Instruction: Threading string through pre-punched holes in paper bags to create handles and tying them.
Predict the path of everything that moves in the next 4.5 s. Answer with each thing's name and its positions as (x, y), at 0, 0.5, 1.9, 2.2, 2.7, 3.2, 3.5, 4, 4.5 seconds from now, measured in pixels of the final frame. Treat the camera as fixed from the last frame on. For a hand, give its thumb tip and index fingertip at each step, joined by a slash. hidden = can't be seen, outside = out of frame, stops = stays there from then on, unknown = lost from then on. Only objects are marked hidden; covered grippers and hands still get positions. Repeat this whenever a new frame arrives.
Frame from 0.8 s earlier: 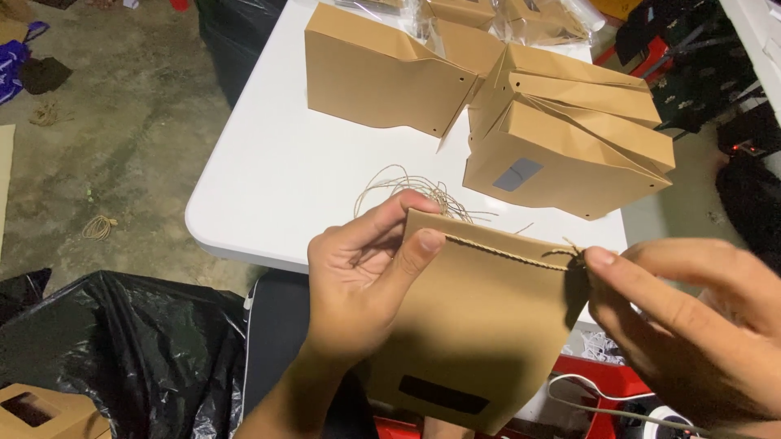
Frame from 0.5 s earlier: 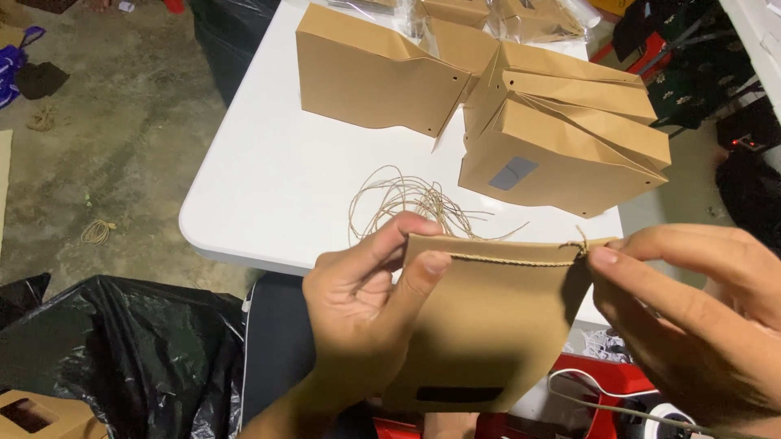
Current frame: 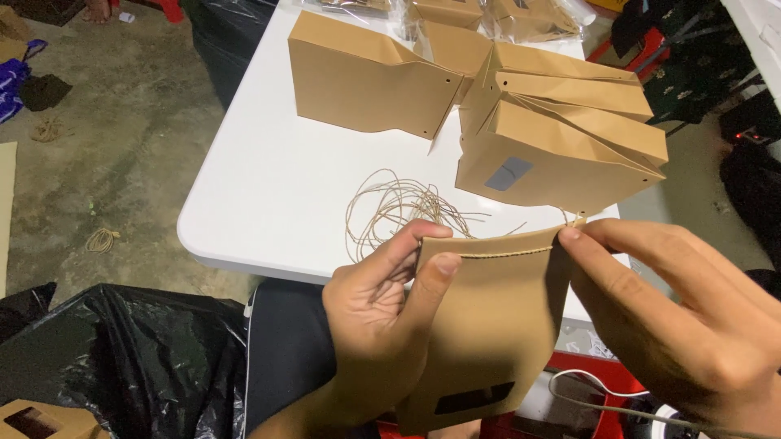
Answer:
brown paper bag with window: (488, 327) (497, 331) (496, 335) (488, 333) (480, 335) (495, 328) (489, 326) (494, 317) (498, 314)
knotted twine string: (519, 254) (521, 260) (518, 261) (520, 253) (510, 252) (524, 238) (523, 240) (522, 233) (526, 233)
left hand: (445, 257)/(450, 246) (466, 269)/(475, 266) (480, 259)/(485, 240) (467, 245)/(466, 216) (468, 234)/(470, 211) (452, 221)/(455, 198) (445, 222)/(449, 205) (447, 224)/(450, 208) (453, 222)/(451, 206)
right hand: (586, 263)/(568, 240) (591, 282)/(566, 241) (566, 290)/(548, 244) (563, 263)/(580, 273) (547, 284)/(555, 266) (623, 304)/(567, 263) (602, 270)/(589, 257) (586, 244)/(587, 232) (580, 263)/(580, 254)

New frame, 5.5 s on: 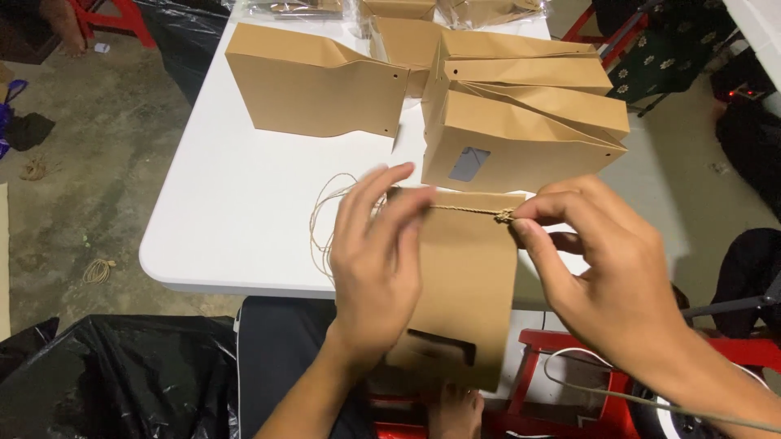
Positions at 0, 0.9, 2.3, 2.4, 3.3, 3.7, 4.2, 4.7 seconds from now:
brown paper bag with window: (460, 290) (460, 314) (469, 348) (467, 344) (478, 366) (472, 343) (450, 335) (451, 323)
knotted twine string: (482, 212) (484, 240) (497, 273) (498, 267) (512, 282) (502, 288) (476, 290) (461, 269)
left hand: (410, 217)/(430, 193) (473, 234)/(475, 232) (490, 274)/(486, 271) (492, 266)/(483, 266) (496, 273)/(492, 289) (484, 292)/(495, 270) (461, 292)/(452, 278) (462, 272)/(434, 243)
right hand: (523, 225)/(523, 222) (501, 242)/(499, 245) (509, 277)/(527, 318) (510, 275)/(520, 313) (528, 280)/(546, 324) (539, 302)/(550, 337) (525, 315)/(506, 258) (483, 301)/(476, 292)

